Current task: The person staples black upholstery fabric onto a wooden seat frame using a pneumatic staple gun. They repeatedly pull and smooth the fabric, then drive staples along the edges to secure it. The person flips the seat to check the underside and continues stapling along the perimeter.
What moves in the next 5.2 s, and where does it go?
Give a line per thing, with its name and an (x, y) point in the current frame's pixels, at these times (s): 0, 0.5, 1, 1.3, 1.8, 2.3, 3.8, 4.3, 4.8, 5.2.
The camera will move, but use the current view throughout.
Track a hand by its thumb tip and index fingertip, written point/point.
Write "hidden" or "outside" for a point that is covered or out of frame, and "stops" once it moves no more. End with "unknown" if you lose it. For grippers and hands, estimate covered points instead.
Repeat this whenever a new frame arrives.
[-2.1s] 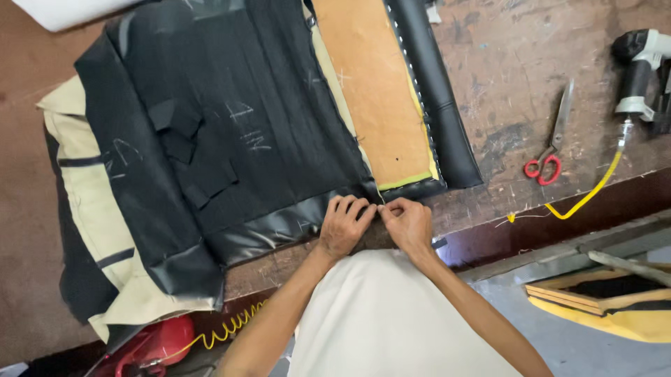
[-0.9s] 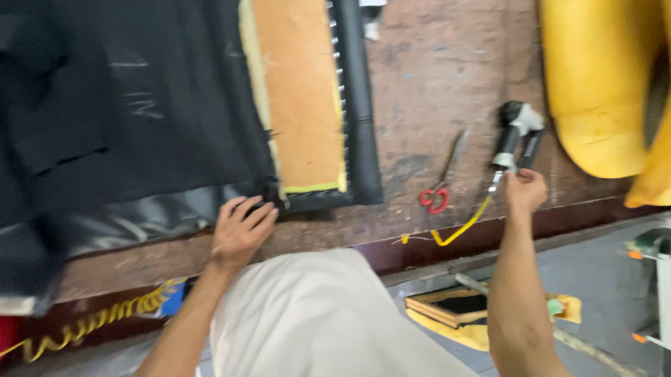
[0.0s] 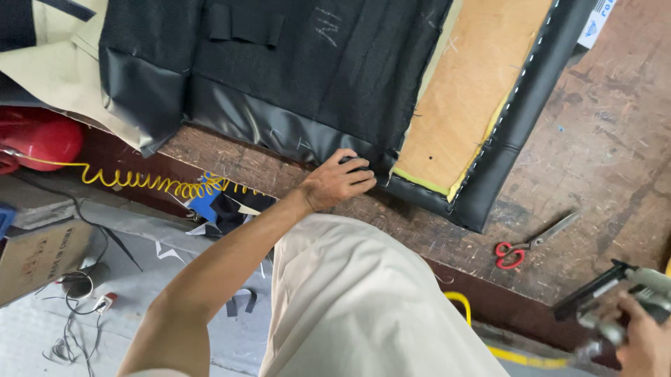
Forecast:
pneumatic staple gun: (627, 304) (465, 275) (387, 218) (386, 213) (378, 207) (429, 236) (595, 234) (588, 234) (586, 236) (605, 243)
wooden seat with black upholstery: (320, 47) (320, 47) (320, 47) (320, 47) (320, 47) (320, 47) (320, 47) (320, 47) (320, 47) outside
left hand: (360, 189)/(372, 180) (370, 196)/(378, 187) (382, 197)/(384, 187) (382, 197)/(384, 189) (383, 197)/(383, 190) (377, 194)/(382, 186) (383, 128)/(390, 132) (381, 143)/(391, 135) (336, 110)/(334, 87) (211, 55)/(176, 23)
right hand: (614, 290)/(626, 288) (481, 309)/(487, 275) (444, 243)/(426, 205) (443, 240)/(426, 205) (424, 239)/(417, 203) (461, 271)/(462, 239) (565, 223)/(610, 237) (558, 229)/(593, 236) (560, 227)/(588, 239) (460, 160)/(490, 149)

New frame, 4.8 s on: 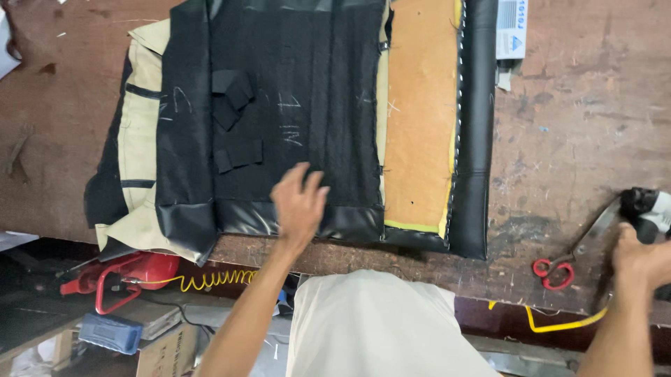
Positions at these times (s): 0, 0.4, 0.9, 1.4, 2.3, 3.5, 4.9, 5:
left hand: (326, 189)/(317, 174) (234, 180)/(209, 169) (236, 181)/(210, 168) (235, 183)/(212, 171) (373, 216)/(380, 200) (350, 219)/(362, 217) (369, 212)/(377, 207) (372, 210)/(381, 205)
right hand: (620, 220)/(666, 225) (450, 194)/(480, 173) (454, 194)/(483, 173) (384, 220)/(386, 214) (391, 219)/(390, 210) (379, 223)/(379, 213) stops

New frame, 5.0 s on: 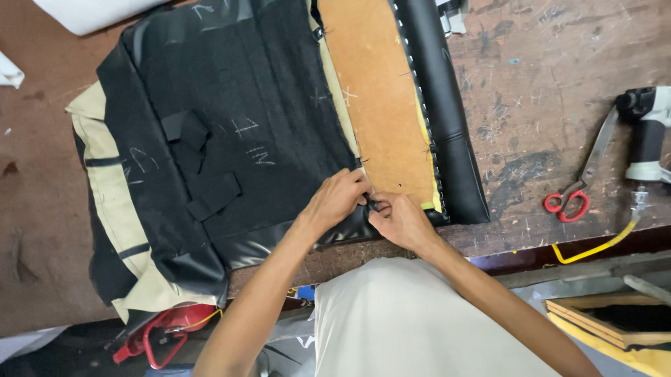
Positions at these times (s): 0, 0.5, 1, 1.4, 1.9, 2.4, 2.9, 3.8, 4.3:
left hand: (362, 200)/(369, 192) (369, 196)/(368, 191) (370, 196)/(367, 174) (368, 209)/(367, 196) (373, 206)/(369, 192) (368, 206)/(362, 194) (374, 206)/(365, 195) stops
right hand: (374, 213)/(374, 202) (380, 200)/(389, 201) (398, 232)/(381, 210) (407, 232)/(381, 209) (397, 228)/(381, 208) (388, 203)/(388, 191) (387, 220)/(382, 207) (397, 226)/(379, 205) (399, 223)/(389, 209)

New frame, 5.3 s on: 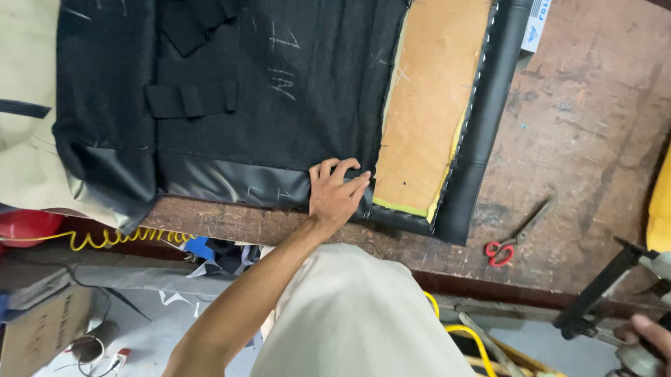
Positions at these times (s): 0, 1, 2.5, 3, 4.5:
pneumatic staple gun: (629, 298) (433, 197) (436, 198) (430, 203) (440, 208)
right hand: (599, 321)/(610, 308) (446, 220)/(442, 197) (446, 219)/(440, 194) (439, 217)/(428, 191) (448, 233)/(453, 219)

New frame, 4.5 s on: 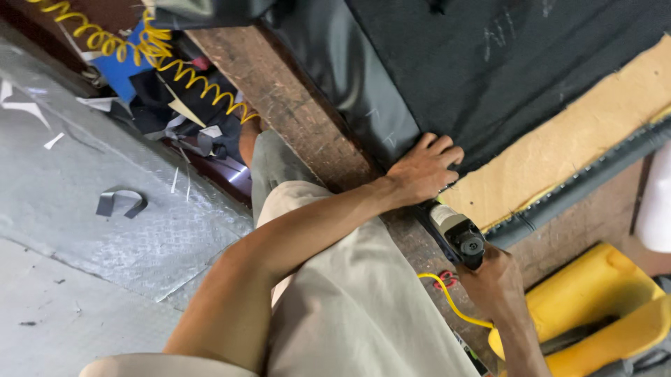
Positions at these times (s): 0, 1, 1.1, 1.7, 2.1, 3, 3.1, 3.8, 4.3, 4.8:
pneumatic staple gun: (457, 235) (491, 300) (488, 298) (476, 264) (468, 243) (471, 233) (470, 232) (451, 224) (445, 227) (454, 233)
left hand: (445, 182)/(441, 184) (445, 181)/(458, 171) (456, 174)/(473, 159) (494, 116)/(509, 87) (497, 126)/(514, 99) (510, 111)/(511, 99) (520, 109)/(525, 90) (574, 59)/(603, 27) (599, 34)/(607, 9) (601, 26)/(596, 12)
right hand: (463, 262)/(471, 253) (460, 311)/(475, 301) (463, 305)/(469, 301) (467, 259)/(466, 263) (458, 241)/(464, 244) (460, 237)/(470, 236) (459, 236)/(470, 235) (438, 230)/(451, 229) (432, 232)/(445, 230) (443, 237)/(453, 235)

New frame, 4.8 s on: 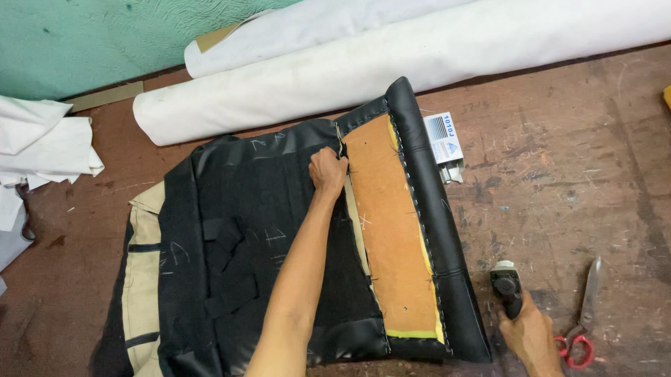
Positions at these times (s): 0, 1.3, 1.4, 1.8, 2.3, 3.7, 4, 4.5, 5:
pneumatic staple gun: (508, 292) (513, 293) (510, 294) (510, 297) outside (411, 351) (410, 348) (409, 343) (409, 340)
left hand: (342, 160)/(336, 160) (361, 276)/(369, 273) (362, 270)/(369, 265) (372, 307)/(377, 297) (381, 301)/(378, 295) (409, 292)/(410, 293) (410, 290)/(411, 292) stops
right hand: (502, 310)/(513, 293) (502, 312)/(515, 296) (502, 312)/(515, 298) (503, 315)/(516, 302) outside (414, 359)/(406, 328) (413, 361)/(408, 330) (416, 354)/(403, 320) (412, 355)/(405, 319)

